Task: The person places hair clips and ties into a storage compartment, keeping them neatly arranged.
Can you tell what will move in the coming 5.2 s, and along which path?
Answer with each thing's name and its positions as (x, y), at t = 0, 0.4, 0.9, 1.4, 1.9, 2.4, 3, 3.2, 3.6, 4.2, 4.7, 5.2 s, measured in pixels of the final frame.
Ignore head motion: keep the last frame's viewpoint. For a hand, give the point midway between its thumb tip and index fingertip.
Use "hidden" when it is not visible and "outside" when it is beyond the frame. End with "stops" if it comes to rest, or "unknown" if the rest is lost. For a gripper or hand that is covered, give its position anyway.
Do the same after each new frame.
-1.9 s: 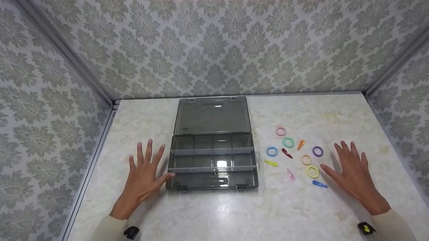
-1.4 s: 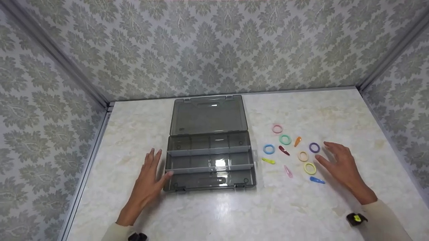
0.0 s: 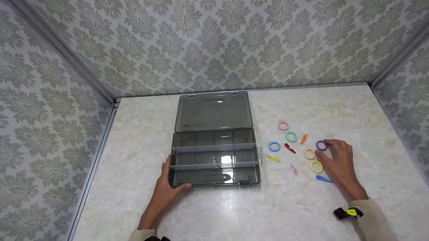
purple hair tie: (322, 145) (322, 145) (320, 142) (302, 136) (284, 132) (270, 130) (255, 131) (251, 131) (246, 131) (236, 132) (227, 137) (219, 138)
right hand: (315, 145) (316, 144) (314, 141) (297, 136) (279, 132) (265, 130) (250, 131) (246, 132) (241, 132) (231, 132) (223, 137) (215, 137)

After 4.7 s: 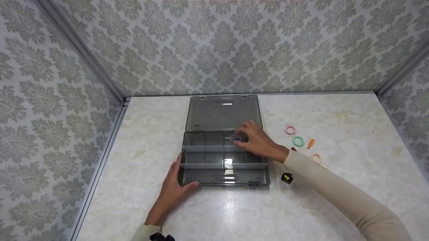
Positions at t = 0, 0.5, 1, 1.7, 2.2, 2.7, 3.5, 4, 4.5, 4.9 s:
purple hair tie: (235, 138) (227, 139) (220, 139) (208, 139) (202, 139) (204, 142) stops
right hand: (231, 138) (223, 138) (217, 138) (204, 138) (197, 138) (204, 134) (246, 123) (267, 125) (281, 125) (288, 127)

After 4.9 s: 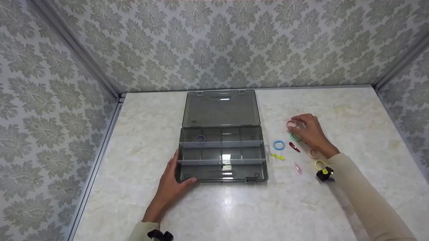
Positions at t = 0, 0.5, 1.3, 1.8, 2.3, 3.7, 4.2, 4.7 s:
pink hair tie: (291, 125) (291, 125) (291, 123) (285, 123) (272, 124) (237, 130) (228, 130) (220, 134)
right hand: (286, 122) (288, 123) (286, 122) (280, 122) (266, 124) (233, 130) (224, 131) (215, 134)

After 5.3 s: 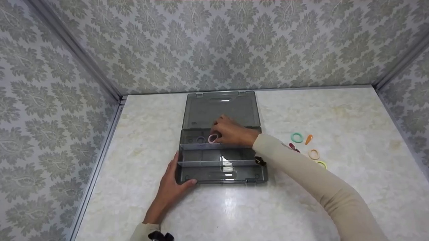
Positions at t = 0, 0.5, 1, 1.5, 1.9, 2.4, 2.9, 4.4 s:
mint green hair tie: (297, 137) (297, 137) (297, 137) (297, 137) (297, 137) (297, 137) (298, 137) (288, 132)
right hand: (209, 139) (207, 139) (221, 136) (241, 131) (264, 126) (288, 130) (294, 134) (283, 131)

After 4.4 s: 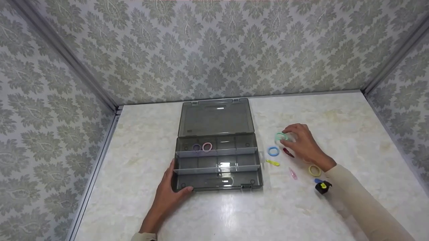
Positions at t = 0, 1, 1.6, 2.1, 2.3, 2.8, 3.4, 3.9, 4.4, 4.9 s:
mint green hair tie: (281, 137) (250, 134) (237, 137) (228, 140) (225, 142) (220, 144) stops
right hand: (277, 136) (245, 135) (233, 138) (224, 141) (221, 142) (216, 145) (214, 146) (225, 141) (249, 135) (278, 138)

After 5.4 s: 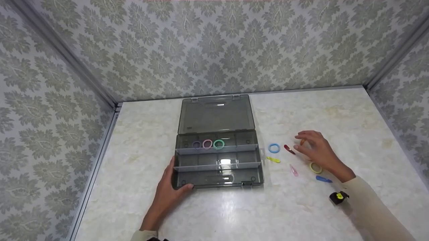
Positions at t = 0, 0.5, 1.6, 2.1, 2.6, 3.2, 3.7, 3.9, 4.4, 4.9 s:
peach hair tie: hidden (309, 155) (308, 154) (296, 145) (277, 137) (257, 130) (243, 134) (239, 137) (232, 140) (229, 143)
right hand: (290, 141) (301, 148) (302, 153) (289, 144) (272, 136) (251, 131) (238, 135) (234, 137) (226, 140) (225, 142)

